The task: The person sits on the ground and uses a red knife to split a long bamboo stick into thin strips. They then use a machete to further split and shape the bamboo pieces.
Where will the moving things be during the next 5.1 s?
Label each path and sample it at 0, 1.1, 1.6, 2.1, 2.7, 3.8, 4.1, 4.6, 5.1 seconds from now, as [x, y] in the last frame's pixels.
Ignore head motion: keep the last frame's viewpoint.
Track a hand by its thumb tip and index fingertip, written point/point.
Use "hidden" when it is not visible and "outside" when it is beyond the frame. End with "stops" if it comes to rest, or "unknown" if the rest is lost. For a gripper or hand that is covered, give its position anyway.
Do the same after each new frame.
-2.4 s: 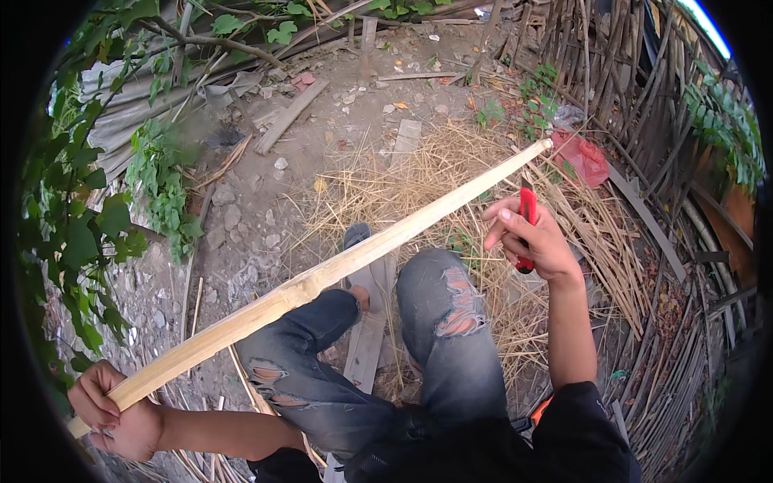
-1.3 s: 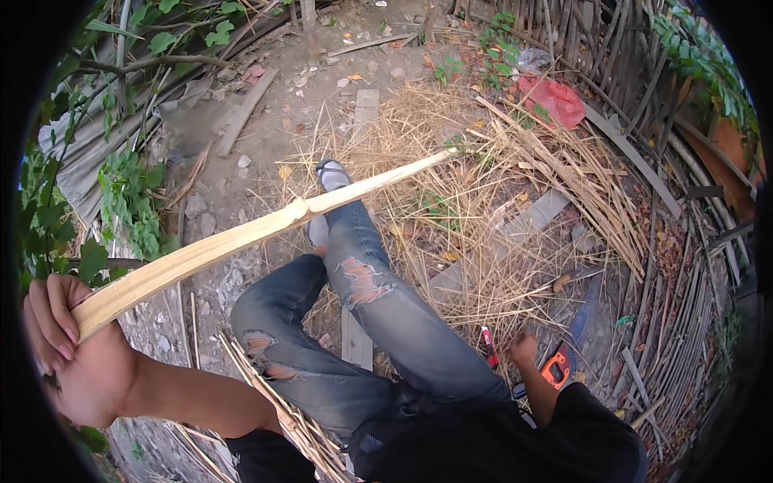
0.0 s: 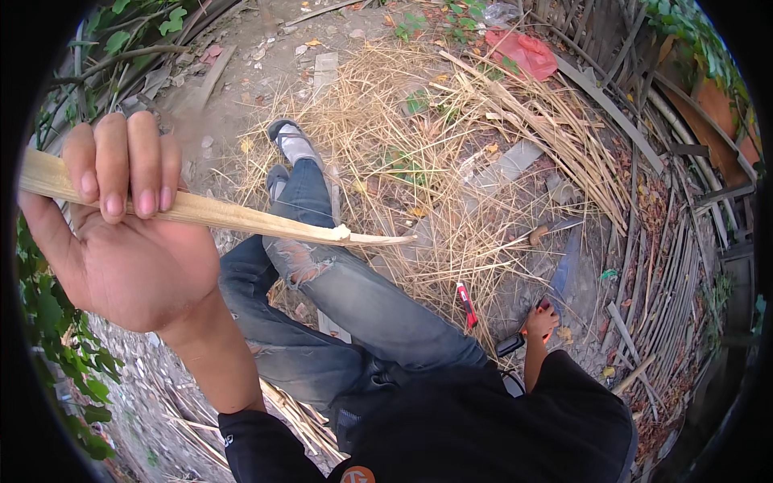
long bamboo strip: [290, 228] [307, 232] [306, 237] [317, 233] [335, 182] [330, 154] [336, 155] [373, 145] [375, 148]
machete with wooden handle: [558, 227] [558, 227] [558, 225] [560, 226] [527, 202] [437, 241] [544, 163] [509, 138] [515, 153]
left hand: [42, 188]/[86, 206] [62, 216]/[77, 221] [58, 233]/[77, 258] [50, 238]/[69, 258] [76, 70]/[138, 97] [117, 28]/[213, 35] [124, 9]/[224, 11] unknown
right hand: [535, 309]/[550, 307] [488, 307]/[490, 304] [526, 242]/[536, 235] [542, 230]/[543, 233] [517, 254]/[517, 242] [454, 251]/[445, 269] [530, 219]/[495, 222] [526, 174]/[499, 197] [531, 199]/[499, 218]

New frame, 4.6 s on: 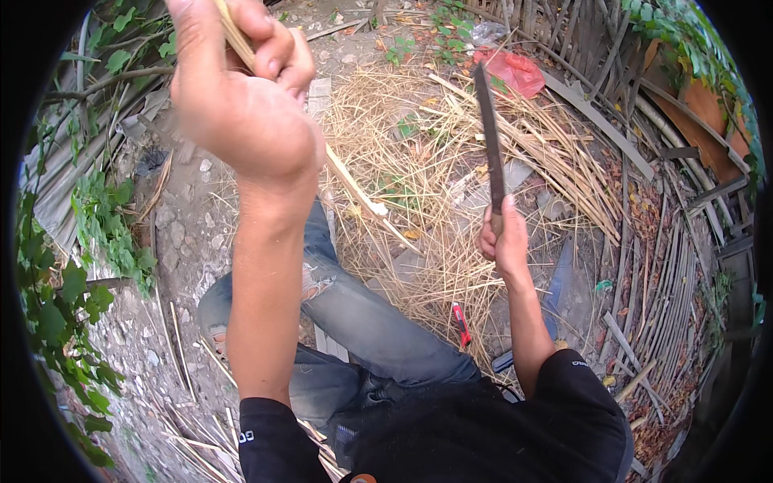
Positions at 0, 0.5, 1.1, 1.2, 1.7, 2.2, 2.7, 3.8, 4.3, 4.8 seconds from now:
long bamboo strip: [353, 186] [358, 186] [382, 178] [382, 178] [355, 166] [394, 131] [408, 141] [393, 145] [394, 144] [388, 152]
machete with wooden handle: [493, 163] [499, 177] [547, 158] [527, 157] [461, 188] [482, 142] [441, 243] [538, 185] [465, 180] [430, 235]
left hand: [172, 5]/[262, 30] outside/[296, 5] outside outside outside outside outside outside outside outside
right hand: [512, 196]/[487, 219] [517, 219]/[487, 240] [558, 188]/[514, 200] [540, 188]/[502, 204] [472, 220]/[459, 242] [499, 186]/[477, 205] [453, 265]/[450, 288] [516, 236]/[484, 236] [483, 205]/[466, 231] [441, 245]/[444, 269]

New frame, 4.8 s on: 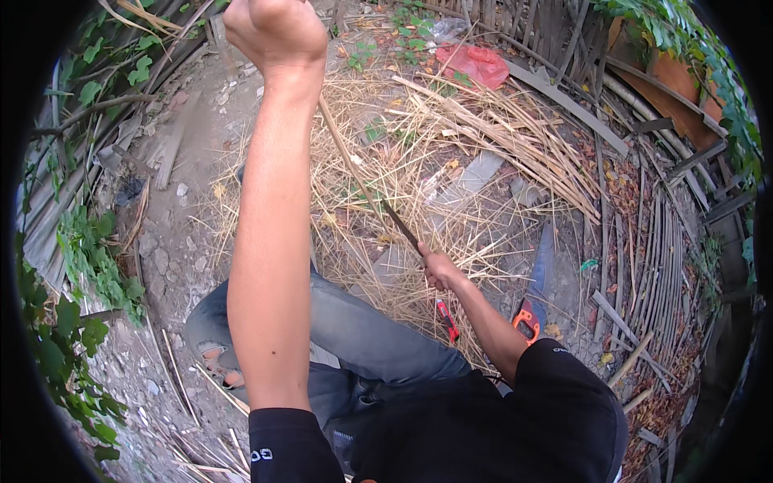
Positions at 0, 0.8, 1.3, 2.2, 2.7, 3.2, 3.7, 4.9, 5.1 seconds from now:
long bamboo strip: [345, 155] [330, 167] [340, 176] [345, 206] [336, 169] [334, 158] [321, 161] [332, 161] [314, 165]
machete with wooden handle: [407, 234] [421, 225] [417, 244] [413, 257] [426, 239] [432, 143] [421, 273] [418, 272] [426, 214]
left hand: outside/[276, 0] outside/[238, 14] outside/[267, 12] outside outside outside outside/[256, 3] outside outside/[225, 19]
right hand: [420, 243]/[426, 267] [420, 248]/[423, 267] [420, 273]/[421, 281] [424, 266]/[428, 286] [437, 256]/[435, 277] [448, 180]/[441, 214] [436, 280]/[437, 302] [429, 285]/[432, 307] [443, 236]/[441, 265]

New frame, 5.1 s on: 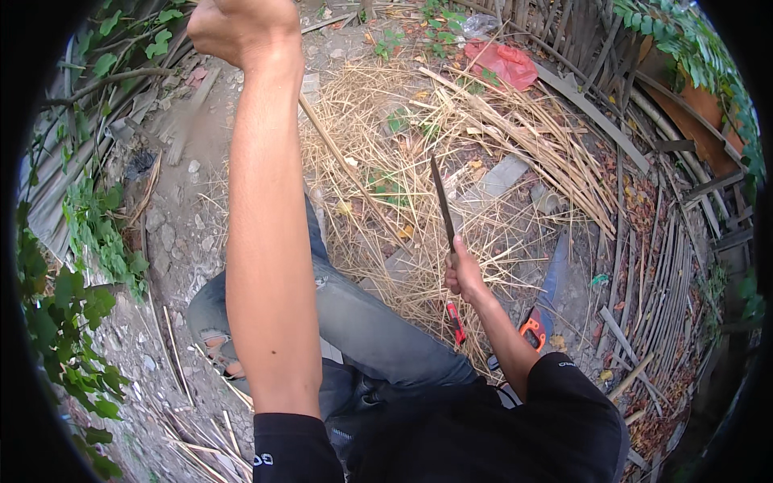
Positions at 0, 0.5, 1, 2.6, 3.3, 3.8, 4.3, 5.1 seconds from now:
long bamboo strip: [338, 155] [336, 164] [305, 179] [308, 149] [333, 75] [337, 88] [363, 92] [403, 116]
machete with wooden handle: [444, 211] [442, 230] [433, 259] [481, 207] [414, 210] [421, 192] [426, 207] [561, 105]
left hand: outside outside [137, 26]/[189, 26] outside/[245, 1] unknown
right hand: [460, 236]/[455, 266] [457, 252]/[452, 280] [444, 281]/[446, 307] [453, 238]/[456, 253] [453, 254]/[428, 277] [462, 253]/[436, 264] [455, 260]/[434, 252] [591, 194]/[571, 154]

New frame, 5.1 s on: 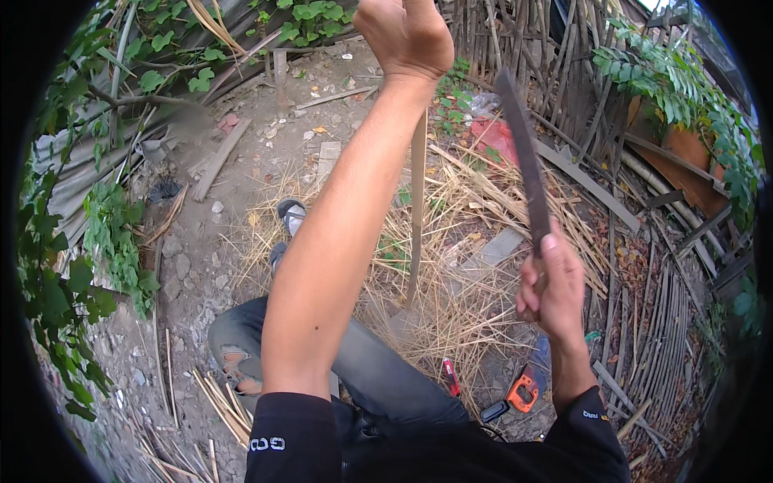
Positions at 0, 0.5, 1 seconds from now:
machete with wooden handle: [531, 181] [458, 248] [439, 313]
right hand: [553, 246]/[542, 218] [493, 271]/[483, 244] [458, 318]/[451, 304]

